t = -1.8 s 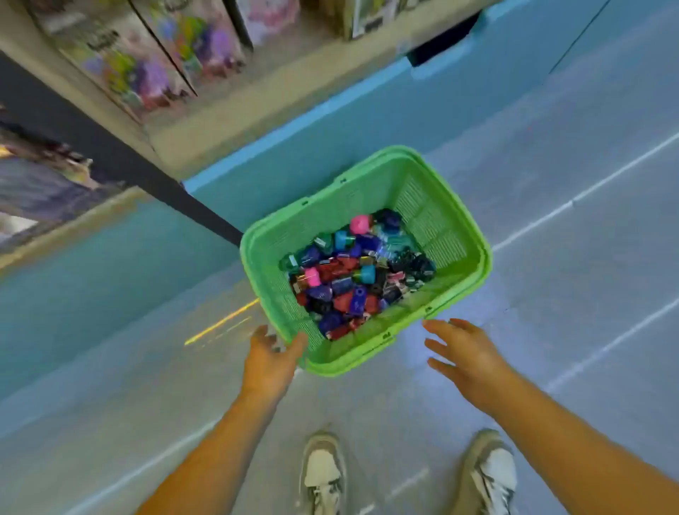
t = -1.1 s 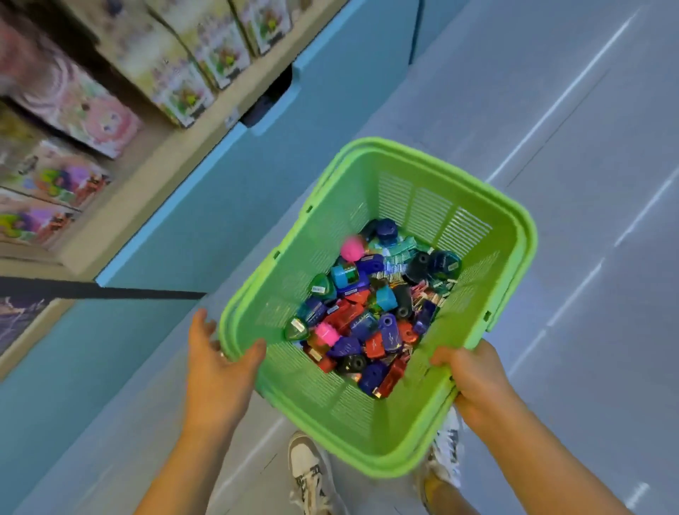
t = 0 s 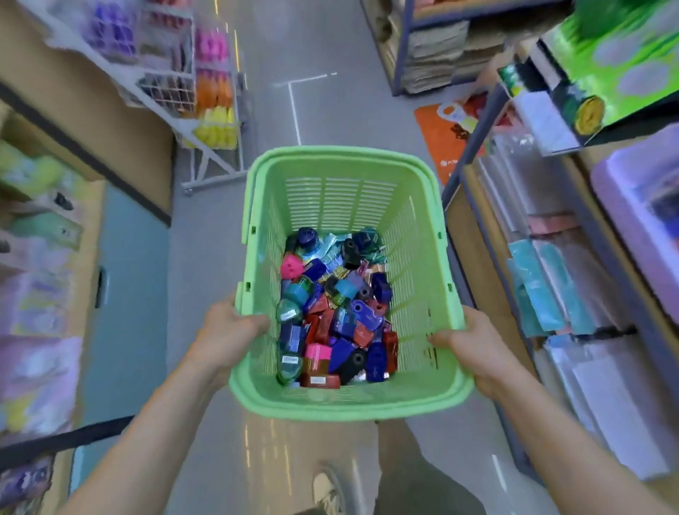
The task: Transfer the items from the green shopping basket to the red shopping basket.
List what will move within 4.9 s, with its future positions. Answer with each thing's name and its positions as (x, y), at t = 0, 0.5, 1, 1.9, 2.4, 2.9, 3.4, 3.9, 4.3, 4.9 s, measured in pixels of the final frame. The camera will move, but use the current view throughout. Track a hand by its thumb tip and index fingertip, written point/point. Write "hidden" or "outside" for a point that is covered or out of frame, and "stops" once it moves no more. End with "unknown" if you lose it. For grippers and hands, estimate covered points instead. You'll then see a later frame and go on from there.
green shopping basket: (348, 285) (408, 86) outside (577, 20) (562, 59) (548, 100) (524, 143) (530, 138) stops
green sharpener with blue cap: hidden hidden hidden hidden hidden hidden hidden hidden (546, 127) (517, 165)
left hand: (266, 325)/(270, 311) (335, 85)/(327, 70) outside outside (624, 26)/(627, 35) (605, 75)/(605, 84) (576, 129)/(582, 133) (579, 125)/(590, 126) (578, 128)/(576, 129) (524, 154)/(526, 164)
right hand: (436, 345)/(428, 324) (450, 120)/(453, 119) (489, 12)/outside (550, 27)/(558, 29) (537, 59)/(546, 60) (521, 103)/(518, 107) (495, 149)/(492, 152) (508, 150)/(499, 154) (522, 143)/(526, 155) (520, 155)/(508, 168)

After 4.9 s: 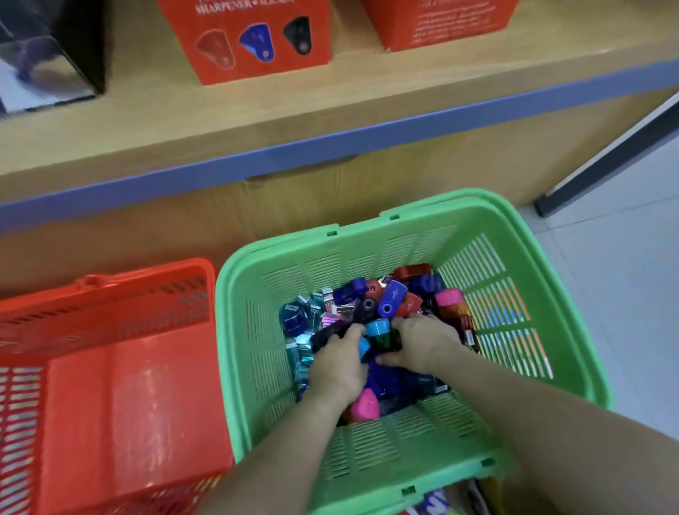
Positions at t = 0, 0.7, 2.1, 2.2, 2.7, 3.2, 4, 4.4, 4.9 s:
green sharpener with blue cap: (381, 331) (401, 320) (208, 339) (195, 340) stops
green sharpener with blue cap: hidden hidden hidden hidden hidden (348, 354) (123, 350) (159, 415) (153, 409)
rounded dark blue sharpener: hidden hidden hidden hidden hidden (398, 359) (220, 289) (204, 385) (175, 384)
flat black sharpener: hidden hidden hidden hidden hidden hidden (123, 378) (117, 391) (110, 404)
flat red sharpener: hidden hidden hidden hidden hidden hidden (220, 356) (201, 451) (201, 451)
left hand: (364, 365)/(362, 329) (354, 388)/(367, 358) (140, 300)/(159, 289) (231, 298)/(255, 288) (322, 405)/(338, 351) (361, 356)/(341, 349) (90, 337)/(107, 361) (123, 420)/(123, 413) (296, 335)/(315, 314)
right hand: (376, 362)/(396, 333) (384, 319)/(390, 313) (226, 304)/(211, 317) (336, 287)/(330, 294) (407, 402)/(401, 334) (387, 388)/(383, 347) (111, 409)/(107, 345) (159, 406)/(149, 349) (390, 297)/(377, 282)

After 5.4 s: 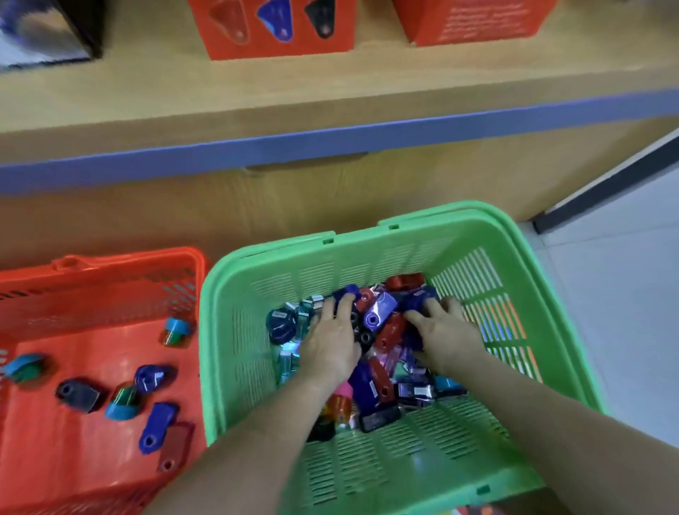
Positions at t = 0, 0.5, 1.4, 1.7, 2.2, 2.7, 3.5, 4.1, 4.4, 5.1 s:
flat blue sharpener: hidden hidden (389, 331) (388, 341) (393, 354) (388, 343) (149, 375) (176, 397) (188, 408) (188, 408)
flat black sharpener: hidden hidden (334, 350) (348, 372) (369, 406) (283, 403) (117, 399) (60, 469) stops
orange sharpener with pink cap: (341, 404) (341, 404) (341, 404) (341, 404) (341, 404) (341, 404) (341, 404) (341, 404) (340, 391) (340, 351)
orange sharpener with pink cap: hidden hidden hidden hidden (403, 413) (403, 413) (403, 413) (403, 413) (402, 400) (399, 366)
left hand: (357, 345)/(350, 291) (368, 362)/(351, 333) (338, 371)/(323, 355) (356, 414)/(365, 384) (371, 426)/(372, 407) (354, 402)/(374, 392) (100, 453)/(84, 450) (189, 340)/(227, 326) (331, 400)/(336, 376) (362, 427)/(338, 407)
right hand: (414, 349)/(406, 306) (408, 370)/(411, 339) (391, 333)/(411, 327) (383, 350)/(394, 332) (390, 364)/(394, 348) (391, 365)/(394, 339) (89, 423)/(89, 402) (316, 307)/(309, 305) (371, 420)/(360, 382) (385, 390)/(370, 355)

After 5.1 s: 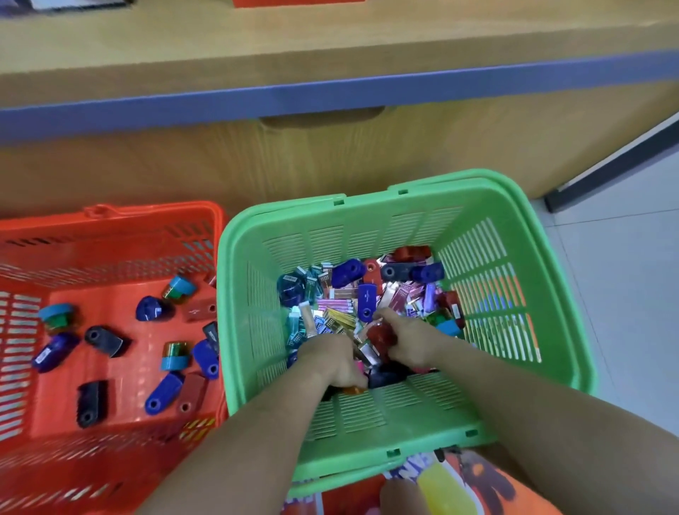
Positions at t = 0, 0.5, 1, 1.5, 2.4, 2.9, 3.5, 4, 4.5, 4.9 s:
orange sharpener with pink cap: (345, 310) (346, 260) (104, 351) (95, 373) stops
orange sharpener with pink cap: (401, 326) (399, 296) (171, 390) (163, 368) (150, 330) stops
dark blue sharpener: hidden hidden hidden hidden (345, 272) (370, 331) (396, 329) (390, 264) (151, 367) hidden
round navy sharpener: (291, 289) hidden hidden hidden hidden hidden hidden (366, 299) (97, 353) hidden
left hand: (364, 382)/(343, 365) (371, 254)/(364, 259) (122, 364)/(104, 348) (117, 266)/(133, 242) (304, 305)/(316, 269) (296, 311)/(299, 286) (320, 379)/(330, 333) (369, 345)/(362, 292) (141, 368)/(109, 358) (96, 290)/(104, 277)
right hand: (387, 351)/(375, 320) (367, 277)/(357, 270) (140, 373)/(138, 351) (82, 272)/(43, 247) (347, 294)/(346, 256) (369, 348)/(361, 304) (385, 329)/(383, 313) (383, 254)/(372, 265) (131, 368)/(131, 349) (174, 288)/(137, 280)

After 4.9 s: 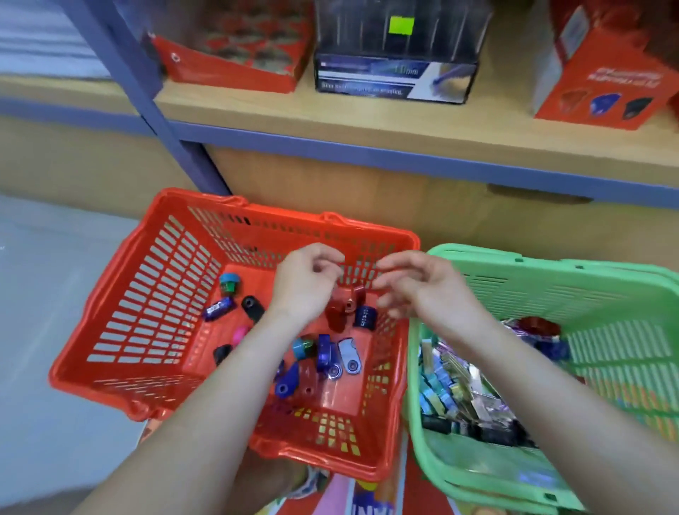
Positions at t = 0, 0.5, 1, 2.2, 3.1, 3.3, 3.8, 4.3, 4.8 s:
flat blue sharpener: (493, 343) (493, 343) (493, 343) (327, 275) hidden hidden hidden hidden hidden
green sharpener with blue cap: (567, 405) (563, 399) hidden (410, 342) hidden hidden hidden hidden hidden
flat red sharpener: hidden hidden hidden hidden (591, 394) (589, 398) (584, 410) (579, 421) (556, 366)
left hand: (330, 272)/(346, 264) (478, 396)/(484, 399) (511, 405)/(496, 393) (338, 276)/(335, 273) (486, 350)/(496, 346) (494, 355)/(507, 335) (456, 421)/(452, 401) (464, 403)/(458, 399) (511, 347)/(513, 329)
right hand: (397, 288)/(379, 274) (568, 401)/(565, 375) (545, 435)/(534, 419) (373, 305)/(369, 290) (562, 342)/(552, 317) (542, 371)/(548, 330) (550, 414)/(537, 373) (564, 421)/(557, 396) (548, 371)/(540, 354)

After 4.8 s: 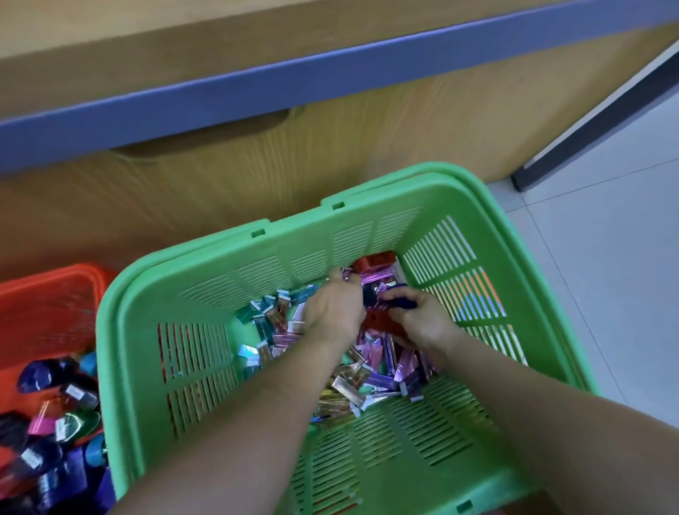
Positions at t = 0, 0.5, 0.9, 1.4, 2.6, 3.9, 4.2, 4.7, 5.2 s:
flat black sharpener: (367, 295) (341, 307) (349, 294) (361, 288) (345, 305) hidden hidden hidden hidden
flat red sharpener: (382, 322) (369, 319) (360, 317) (379, 311) (382, 318) hidden hidden hidden hidden
left hand: (351, 304)/(350, 280) (324, 326)/(322, 302) (342, 306)/(343, 273) (362, 298)/(359, 266) (346, 331)/(336, 298) (82, 417)/(141, 381) (298, 354)/(273, 326) (295, 347)/(304, 292) (314, 349)/(310, 338)
right hand: (391, 314)/(378, 300) (355, 266)/(375, 251) (355, 305)/(348, 292) (375, 302)/(364, 263) (353, 296)/(360, 287) (262, 301)/(245, 304) (384, 333)/(382, 305) (354, 383)/(368, 331) (382, 337)/(383, 329)

